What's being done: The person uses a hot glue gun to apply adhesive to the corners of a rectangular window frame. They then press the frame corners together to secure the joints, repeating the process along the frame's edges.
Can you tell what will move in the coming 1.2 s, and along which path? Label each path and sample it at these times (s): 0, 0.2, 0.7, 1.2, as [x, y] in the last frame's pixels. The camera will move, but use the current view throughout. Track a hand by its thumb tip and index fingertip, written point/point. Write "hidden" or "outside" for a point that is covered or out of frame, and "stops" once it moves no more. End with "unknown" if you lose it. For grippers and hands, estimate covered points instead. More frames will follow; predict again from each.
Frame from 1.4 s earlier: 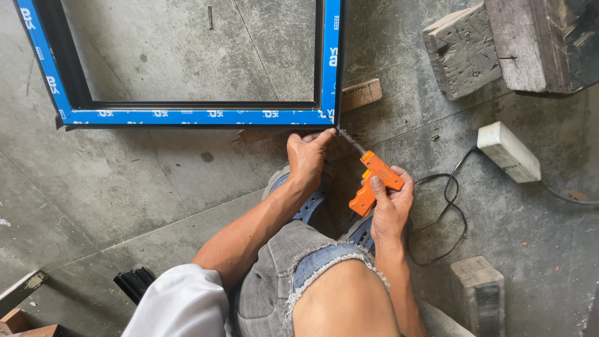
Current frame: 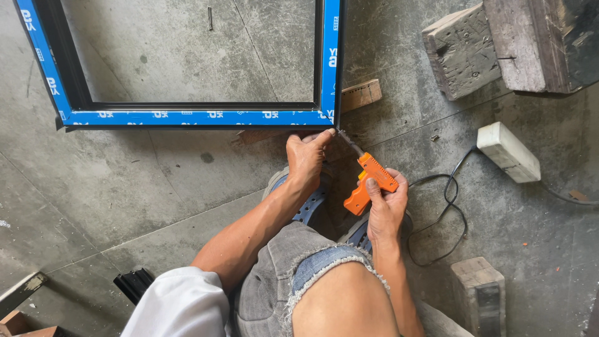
orange hot glue gun: [372, 176] [369, 177] [385, 175] [377, 114]
right hand: [372, 179]/[390, 170] [369, 179]/[387, 170] [385, 179]/[402, 172] [359, 121]/[362, 116]

